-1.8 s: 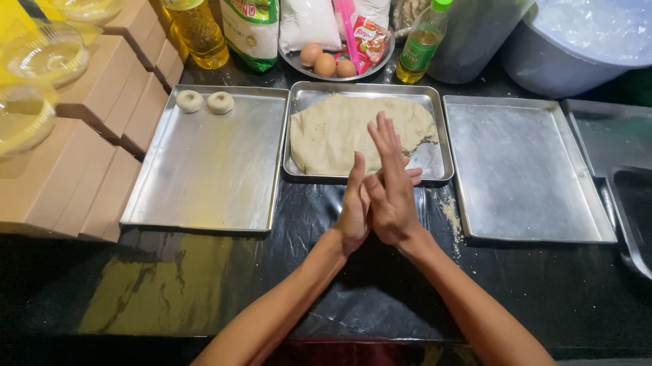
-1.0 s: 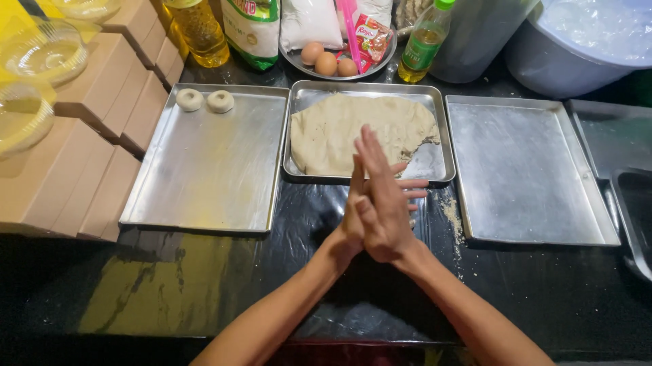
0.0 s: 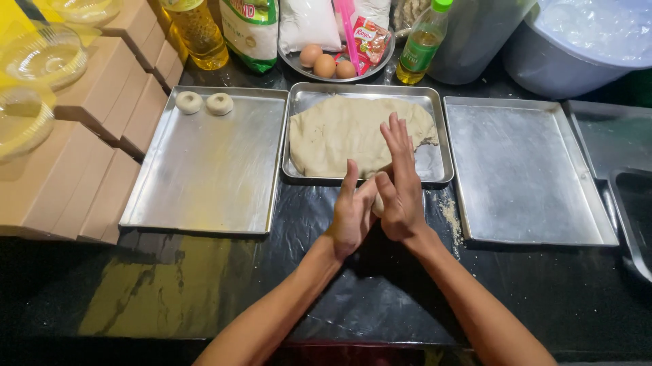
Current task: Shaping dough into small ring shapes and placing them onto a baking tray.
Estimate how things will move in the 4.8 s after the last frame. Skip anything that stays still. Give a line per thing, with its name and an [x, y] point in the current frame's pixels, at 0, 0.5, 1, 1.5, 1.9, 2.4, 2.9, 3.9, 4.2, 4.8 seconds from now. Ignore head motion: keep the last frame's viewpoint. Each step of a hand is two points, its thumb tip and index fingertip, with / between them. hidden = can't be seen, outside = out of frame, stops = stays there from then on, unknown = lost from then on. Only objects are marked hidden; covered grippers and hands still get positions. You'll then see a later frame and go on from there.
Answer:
small dough ball: [378, 204] [364, 201] [350, 197] [391, 200] [353, 204] [361, 200] [392, 202] [341, 205] [391, 208] [400, 202]
left hand: [346, 163]/[402, 162] [327, 154]/[388, 153] [321, 160]/[327, 120] [373, 185]/[386, 151] [323, 155]/[346, 129] [344, 163]/[363, 134] [378, 183]/[404, 168] [310, 152]/[337, 123] [371, 178]/[409, 177] [354, 167]/[381, 154]
right hand: [379, 174]/[386, 124] [332, 228]/[338, 155] [349, 196]/[361, 148] [383, 179]/[386, 135] [355, 223]/[361, 152] [370, 192]/[377, 142] [411, 163]/[417, 122] [332, 226]/[344, 164] [401, 179]/[412, 122] [378, 207]/[378, 143]

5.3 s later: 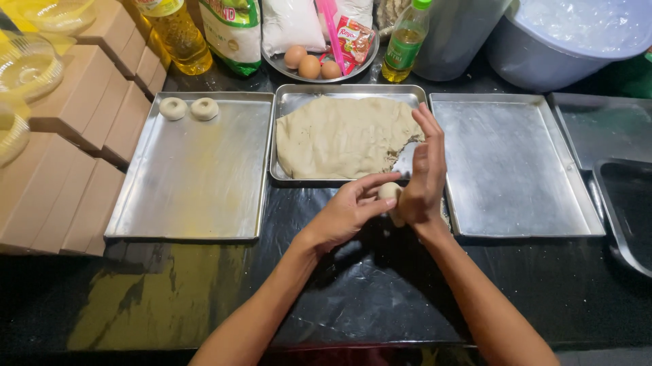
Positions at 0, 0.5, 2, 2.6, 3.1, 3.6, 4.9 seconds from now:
small dough ball: [390, 194] [364, 172] [360, 177] [364, 189] [365, 186] [367, 190] [366, 196]
left hand: [394, 203]/[402, 178] [367, 173]/[358, 140] [370, 182]/[359, 149] [370, 182]/[364, 153] [368, 193]/[357, 151] [373, 204]/[359, 154] [372, 209]/[358, 156]
right hand: [425, 144]/[416, 111] [357, 191]/[355, 155] [354, 194]/[350, 162] [352, 202]/[344, 168] [354, 201]/[349, 168] [353, 202]/[353, 172] [360, 209]/[349, 181]

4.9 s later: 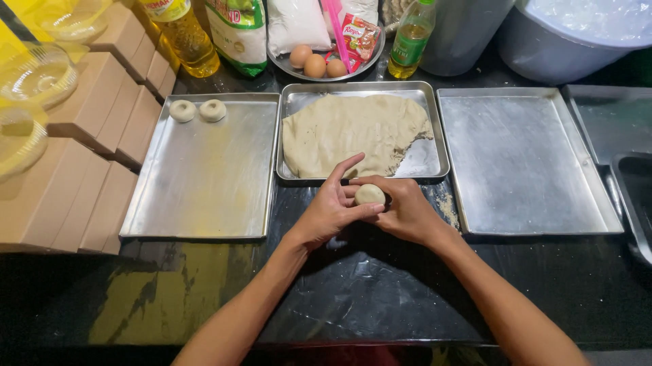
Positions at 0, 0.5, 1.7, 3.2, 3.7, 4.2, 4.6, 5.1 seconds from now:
small dough ball: [370, 196] [369, 192] [367, 192] [366, 196] [368, 192] [366, 192] [362, 185] [359, 191]
left hand: [376, 209]/[362, 155] [376, 203]/[364, 159] [376, 204]/[363, 160] [370, 194]/[359, 157] [376, 206]/[364, 161] [372, 195]/[363, 160] [354, 177]/[359, 155] [353, 175]/[359, 156]
right hand: [365, 209]/[353, 181] [362, 208]/[357, 178] [363, 209]/[353, 166] [359, 212]/[348, 180] [362, 207]/[361, 182] [359, 210]/[353, 177] [361, 195]/[353, 164] [370, 183]/[355, 174]

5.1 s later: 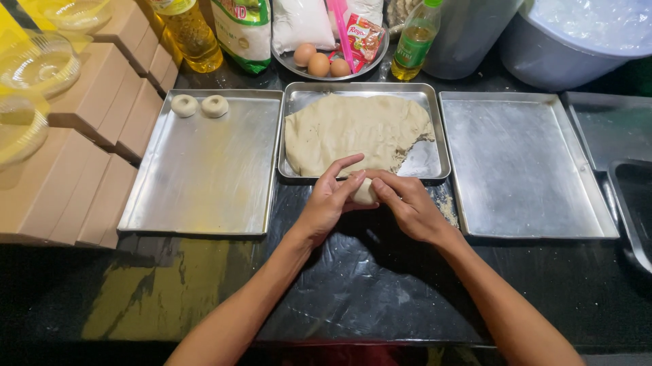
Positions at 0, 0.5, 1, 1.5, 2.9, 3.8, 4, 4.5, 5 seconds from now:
left hand: [359, 174]/[364, 156] [359, 174]/[365, 157] [351, 168]/[364, 157] [352, 170]/[364, 158] [372, 192]/[362, 155] [373, 196]/[361, 154] [372, 194]/[359, 154] [378, 200]/[365, 156] [367, 187]/[360, 159]
right hand: [376, 183]/[360, 174] [375, 178]/[360, 172] [371, 185]/[364, 179] [369, 187]/[361, 172] [366, 207]/[360, 170] [363, 210]/[357, 172] [365, 208]/[357, 169] stops

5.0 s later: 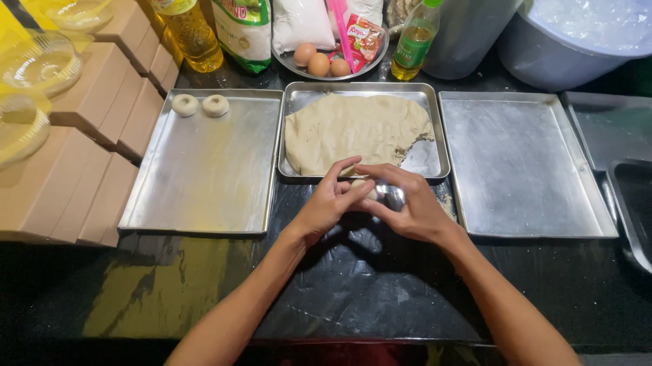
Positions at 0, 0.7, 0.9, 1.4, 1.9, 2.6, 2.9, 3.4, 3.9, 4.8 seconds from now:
small dough ball: [364, 190] [352, 206] [357, 203] [360, 199] [360, 200] [362, 196] [360, 198] stops
small clear tube cutter: hidden hidden hidden [400, 213] [400, 213] [400, 213] [393, 202] [393, 175] [371, 185] [362, 191]
left hand: [366, 186]/[360, 158] [346, 167]/[340, 171] [351, 191]/[345, 185] [363, 219]/[351, 186] [359, 208]/[356, 187] [364, 214]/[359, 181] [365, 212]/[364, 185] [364, 215]/[359, 199] [350, 180]/[352, 172] [365, 182]/[365, 175]
right hand: [364, 204]/[359, 169] [357, 206]/[354, 187] [364, 200]/[362, 191] [387, 185]/[395, 179] [362, 201]/[365, 183] [390, 193]/[409, 186] [389, 191]/[401, 172] [391, 172]/[397, 155] [377, 185]/[378, 167] [369, 193]/[368, 179]

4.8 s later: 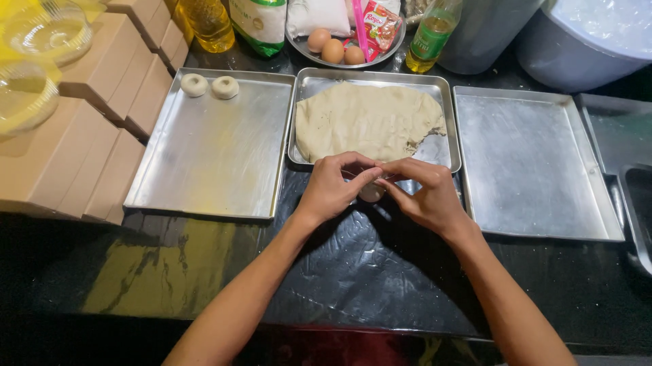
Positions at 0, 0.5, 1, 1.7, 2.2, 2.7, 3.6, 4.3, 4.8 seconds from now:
left hand: [377, 171]/[377, 165] [376, 173]/[377, 167] [377, 175]/[376, 170] [358, 171]/[354, 169] [363, 208]/[366, 177] [364, 209]/[370, 175] [362, 209]/[369, 176] [361, 208]/[369, 177] [364, 209]/[368, 182]
right hand: [381, 183]/[381, 169] [379, 185]/[379, 170] [381, 186]/[380, 173] [378, 189]/[382, 174] [383, 195]/[371, 177] [370, 187]/[383, 176] [370, 188]/[387, 178] [369, 188]/[388, 180] [371, 194]/[366, 178]

